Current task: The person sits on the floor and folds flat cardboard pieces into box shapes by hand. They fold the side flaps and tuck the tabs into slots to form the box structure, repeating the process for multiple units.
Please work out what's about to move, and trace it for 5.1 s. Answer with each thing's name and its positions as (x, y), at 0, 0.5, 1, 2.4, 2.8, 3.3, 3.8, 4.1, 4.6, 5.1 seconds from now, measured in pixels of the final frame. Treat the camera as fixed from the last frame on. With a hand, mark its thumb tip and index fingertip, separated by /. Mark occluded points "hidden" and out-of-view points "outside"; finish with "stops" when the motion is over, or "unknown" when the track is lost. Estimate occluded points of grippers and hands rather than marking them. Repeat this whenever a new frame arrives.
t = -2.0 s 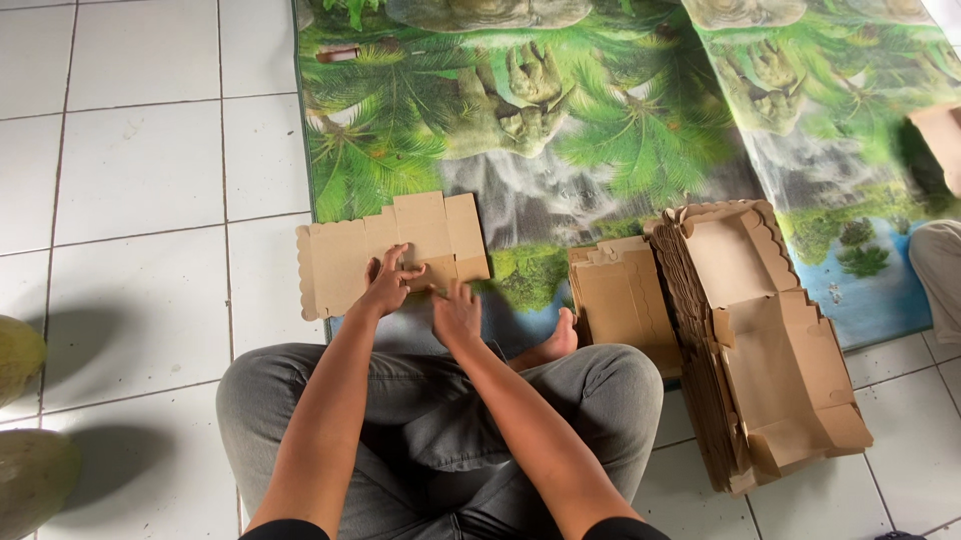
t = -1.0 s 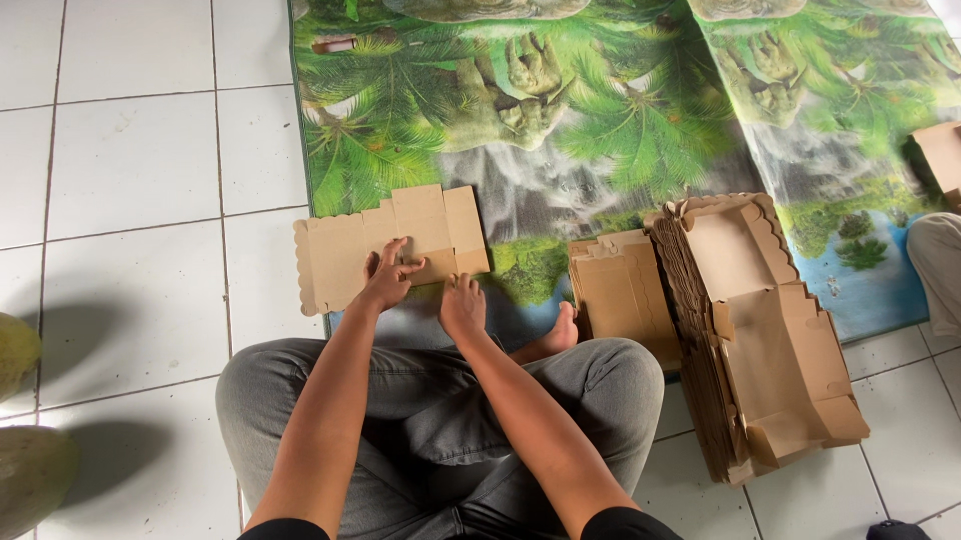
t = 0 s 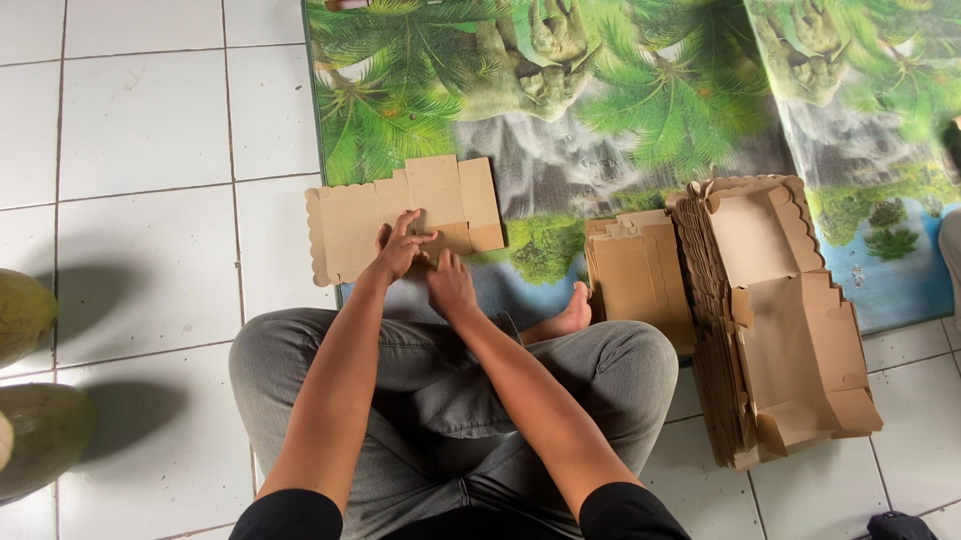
right hand: (436, 278)/(429, 257) (472, 271)/(468, 241) (467, 274)/(463, 242) (456, 272)/(453, 246) (425, 287)/(415, 275) (459, 275)/(446, 252) (458, 278)/(445, 251) (441, 279)/(427, 259) (465, 272)/(449, 257) (424, 289)/(423, 287)

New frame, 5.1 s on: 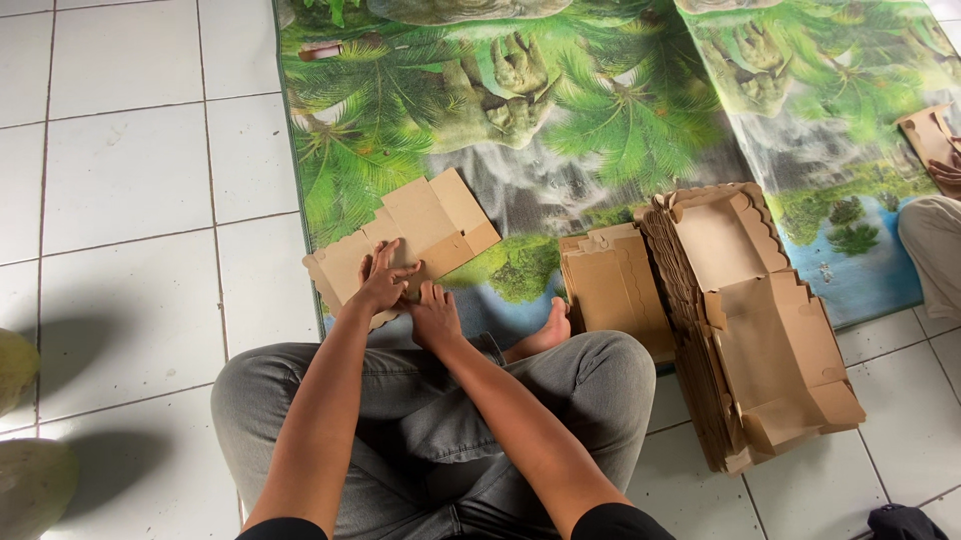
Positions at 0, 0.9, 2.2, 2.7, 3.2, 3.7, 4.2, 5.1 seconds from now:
flat brown cardboard box blank: (402, 249) (414, 241) (432, 238) (429, 237) (440, 234) (437, 244) (442, 236) (439, 228)
left hand: (406, 283)/(420, 267) (417, 272)/(432, 261) (405, 262)/(384, 228) (418, 314)/(405, 254) (420, 306)/(416, 281) (372, 280)/(335, 275) (401, 292)/(389, 284) (412, 348)/(400, 312)
right hand: (410, 315)/(409, 314) (427, 308)/(417, 292) (435, 311)/(422, 278) (432, 313)/(421, 279) (442, 306)/(435, 290) (429, 318)/(421, 297) (428, 321)/(418, 295) (380, 258)/(365, 239)

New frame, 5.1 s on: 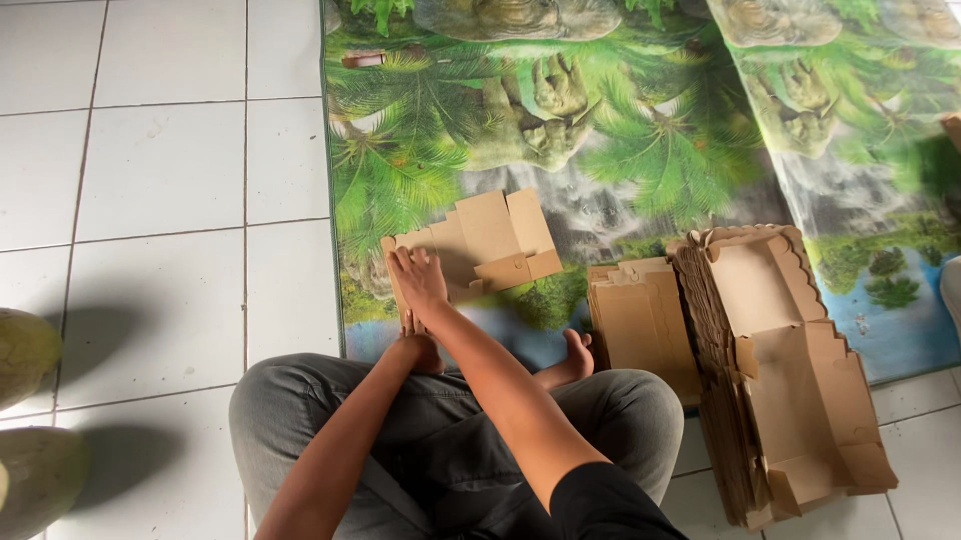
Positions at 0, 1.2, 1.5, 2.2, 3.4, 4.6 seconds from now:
flat brown cardboard box blank: (468, 252) (467, 252) (468, 253) (469, 253) (467, 257) (464, 271)
left hand: (430, 372)/(420, 333) (435, 359)/(430, 327) (442, 365)/(434, 331) (404, 375)/(399, 341) (403, 326)/(404, 328) (416, 251)/(396, 258)
right hand: (406, 278)/(394, 258) (406, 274)/(382, 256) (411, 298)/(391, 288) (415, 311)/(396, 290) (416, 319)/(402, 307) (395, 305)/(401, 298)

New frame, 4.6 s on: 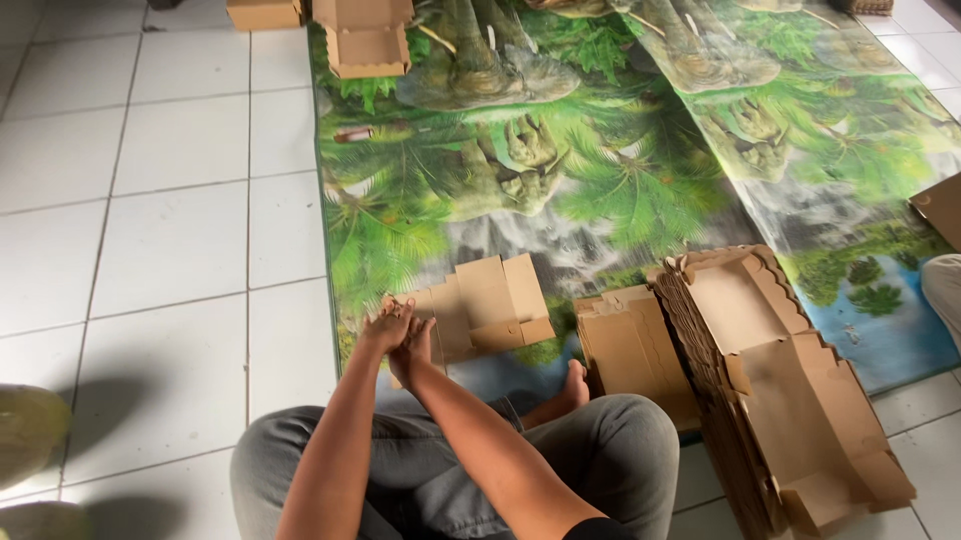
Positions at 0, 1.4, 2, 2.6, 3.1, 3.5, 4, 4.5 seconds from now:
flat brown cardboard box blank: (458, 315) (394, 320) (392, 329) (396, 334) stops
left hand: (411, 300)/(394, 309) (440, 334)/(441, 308) (459, 338)/(435, 317) (462, 341)/(441, 300) (456, 352)/(450, 312) stops
right hand: (393, 352)/(400, 345) (464, 343)/(468, 326) (459, 319)/(454, 270) (468, 319)/(472, 299) (457, 333)/(451, 298) (467, 317)/(468, 297) (450, 349)/(444, 303) (458, 333)/(450, 298)

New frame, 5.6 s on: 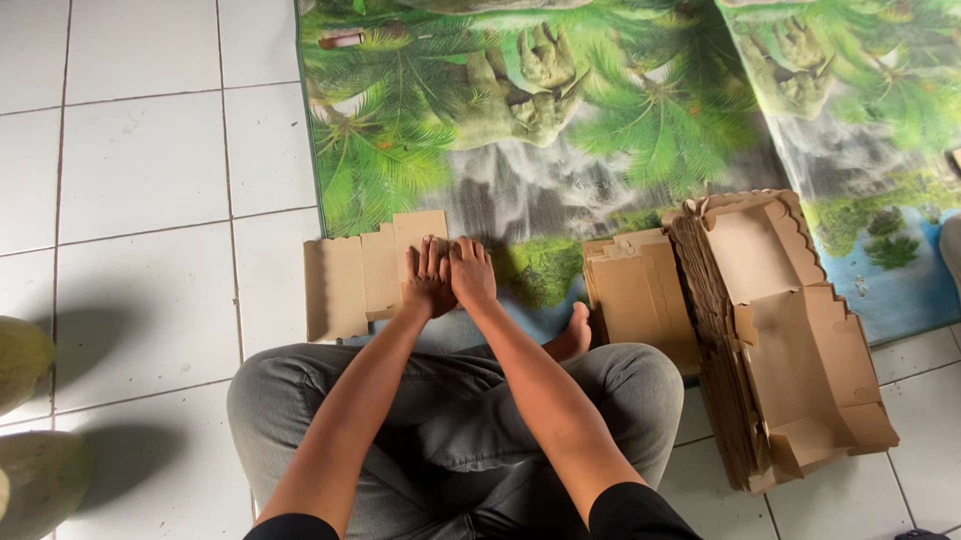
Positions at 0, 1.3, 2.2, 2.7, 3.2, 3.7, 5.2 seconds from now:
left hand: (461, 296)/(448, 255) (433, 271)/(437, 251) (431, 247)/(417, 257) (427, 303)/(431, 258) (420, 294)/(428, 259) (412, 291)/(426, 260) (431, 266)/(420, 249)

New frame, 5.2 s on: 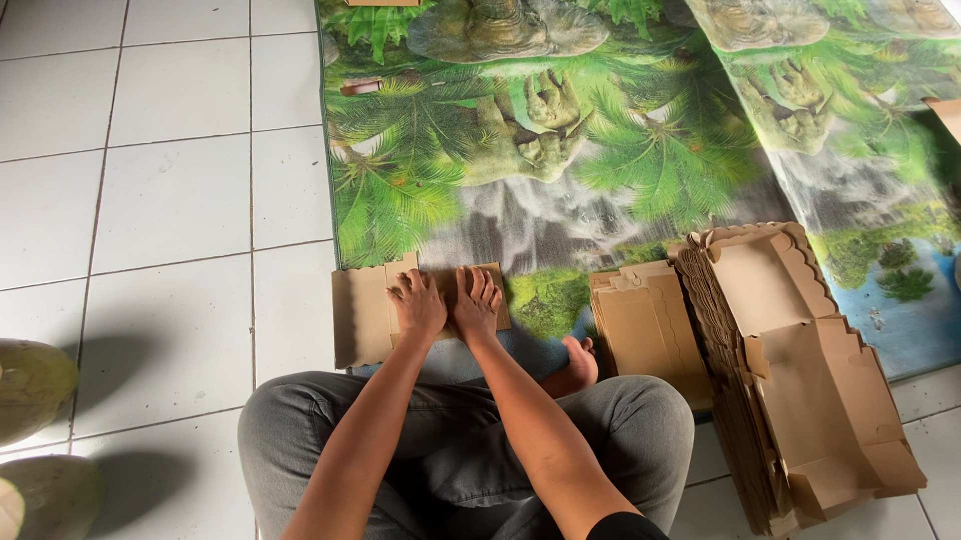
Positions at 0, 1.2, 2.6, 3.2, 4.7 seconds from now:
left hand: (437, 295)/(427, 279) (426, 290)/(416, 254) (422, 311)/(415, 290) (415, 316)/(410, 308) (390, 343)/(401, 314)
right hand: (456, 300)/(460, 269) (472, 306)/(473, 271) (450, 306)/(434, 284) (428, 313)/(433, 287) (412, 306)/(413, 284)

